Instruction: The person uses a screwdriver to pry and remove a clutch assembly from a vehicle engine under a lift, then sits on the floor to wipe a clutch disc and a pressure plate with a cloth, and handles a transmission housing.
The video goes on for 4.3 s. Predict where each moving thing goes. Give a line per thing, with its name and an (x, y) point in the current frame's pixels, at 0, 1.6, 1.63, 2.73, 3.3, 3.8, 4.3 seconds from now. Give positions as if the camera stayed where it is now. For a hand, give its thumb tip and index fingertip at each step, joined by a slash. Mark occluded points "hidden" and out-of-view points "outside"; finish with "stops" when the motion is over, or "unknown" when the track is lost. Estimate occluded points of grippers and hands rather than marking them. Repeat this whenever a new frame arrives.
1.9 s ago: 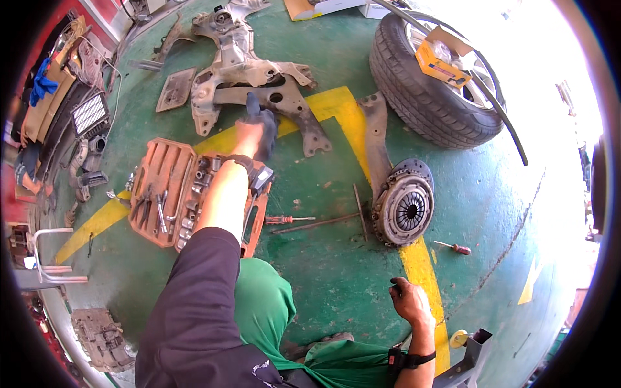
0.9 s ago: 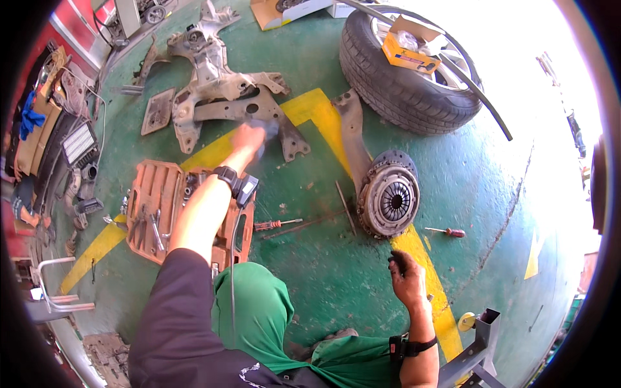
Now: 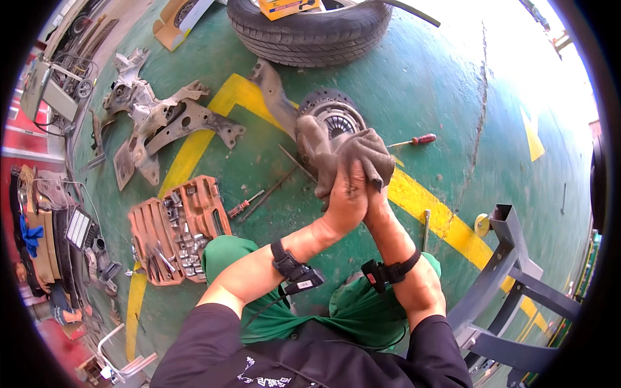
gray-brown cloth rag: (351, 155) (352, 181) (354, 181) (343, 199) (369, 195) (315, 152) (354, 189)
left hand: (362, 162)/(359, 140) (357, 182)/(355, 156) (359, 183)/(357, 158) (346, 157)/(358, 161) (378, 214)/(395, 201) (312, 132)/(308, 121) (343, 154)/(365, 162)
right hand: (348, 162)/(347, 150) (338, 188)/(336, 161) (339, 189)/(338, 161) (339, 172)/(342, 169) (353, 165)/(346, 160) (338, 176)/(340, 171) (365, 169)/(340, 168)

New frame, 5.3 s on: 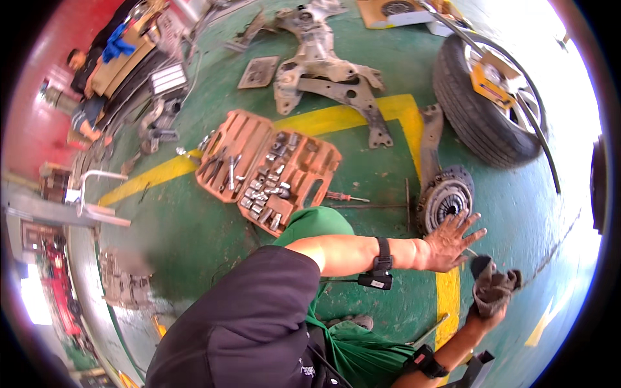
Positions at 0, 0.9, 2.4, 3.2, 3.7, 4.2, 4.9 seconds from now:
gray-brown cloth rag: (493, 285) hidden (178, 198) (130, 292) hidden hidden hidden
small black release bearing: hidden hidden (115, 332) (130, 319) (137, 312) (137, 310) (137, 294)
left hand: (465, 259)/(484, 231) (413, 208)/(399, 180) (110, 325)/(116, 325) unknown
right hand: (509, 285)/(507, 269) (419, 223)/(422, 216) (164, 190)/(170, 172) (110, 275)/(108, 268) (113, 278)/(110, 270) stops

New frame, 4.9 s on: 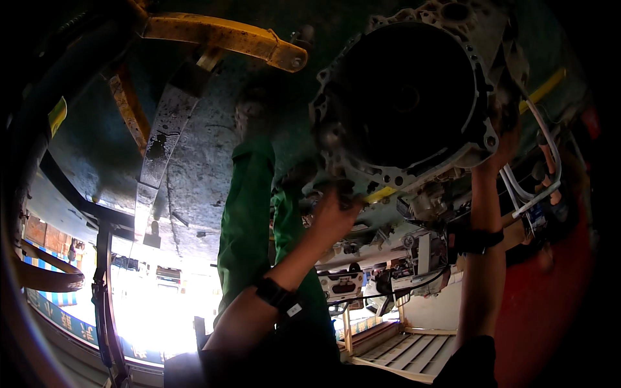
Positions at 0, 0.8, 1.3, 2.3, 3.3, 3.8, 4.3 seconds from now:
small black release bearing: (343, 196) (362, 191) (333, 186) (400, 94) stops
left hand: (359, 199)/(348, 188) (373, 188)/(372, 195) (347, 181)/(338, 181) (401, 116)/(389, 72) (403, 118)/(403, 78) (400, 113)/(395, 86) (404, 113)/(395, 89)

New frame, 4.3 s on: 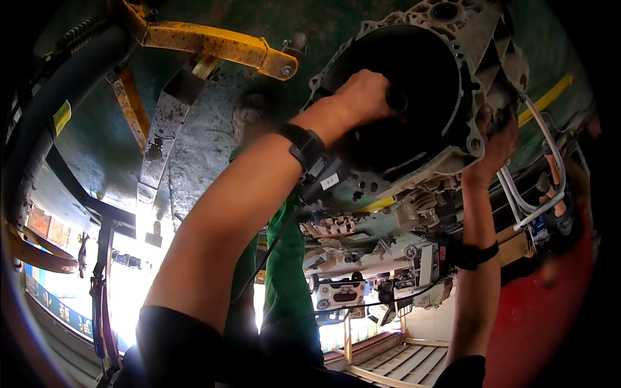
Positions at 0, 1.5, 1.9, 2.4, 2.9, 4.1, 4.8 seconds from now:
small black release bearing: (396, 99) (393, 103) (374, 101) (395, 99) (395, 96) (317, 112) (321, 184)
left hand: (395, 120)/(388, 97) (396, 124)/(384, 81) (375, 124)/(371, 81) (388, 121)/(392, 86) (391, 117)/(386, 86) (339, 110)/(328, 99) (326, 178)/(324, 169)
right hand: (486, 107)/(508, 105) (486, 109)/(506, 108) (485, 110)/(507, 107) (484, 105)/(506, 105) (483, 103)/(506, 101) (486, 104)/(508, 100) (487, 121)/(505, 112)

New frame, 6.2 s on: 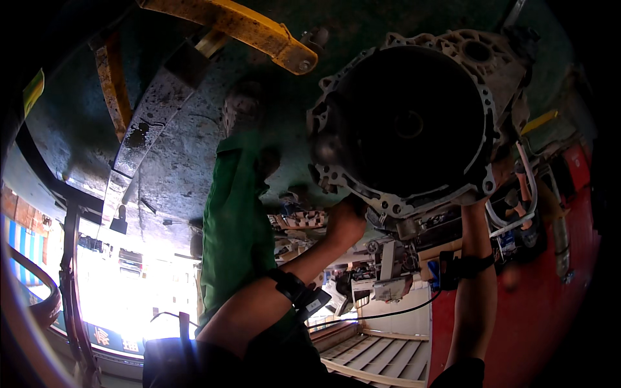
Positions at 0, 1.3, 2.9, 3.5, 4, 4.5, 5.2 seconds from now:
small black release bearing: (356, 206) (357, 201) hidden hidden (338, 205) (318, 192) (367, 144)
aluminum transmission housing: (420, 124) (416, 119) (439, 133) (426, 148) (414, 157) (419, 151) (395, 162)
left hand: (364, 216)/(362, 206) (362, 202)/(363, 197) (338, 176)/(344, 149) (338, 185)/(329, 161) (337, 208)/(339, 184) (323, 198)/(325, 185) (366, 157)/(375, 134)
right hand: (474, 158)/(493, 146) (481, 143)/(500, 141) (480, 129)/(500, 134) (465, 131)/(489, 126) (458, 140)/(485, 135) (458, 136)/(485, 131) (443, 200)/(468, 197)

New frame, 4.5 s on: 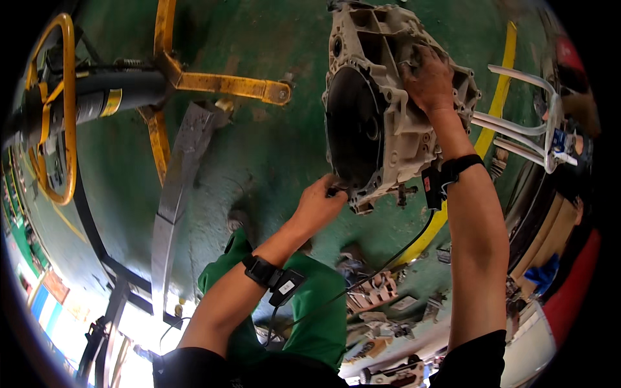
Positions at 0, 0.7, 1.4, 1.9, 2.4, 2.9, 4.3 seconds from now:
small black release bearing: (335, 189) (358, 132) (375, 126) (375, 125) (363, 118) (366, 118) hidden
aluminum transmission housing: (396, 105) (382, 124) (384, 128) (383, 129) (387, 126) stops
left hand: (340, 191)/(340, 182) (365, 144)/(357, 118) (381, 141)/(375, 120) (383, 139)/(374, 120) (374, 134)/(357, 108) (373, 126)/(364, 113) (378, 128)/(381, 133)
right hand: (405, 65)/(417, 45) (430, 107)/(448, 88) (440, 109)/(454, 92) (440, 108)/(453, 91) (444, 107)/(456, 89) stops

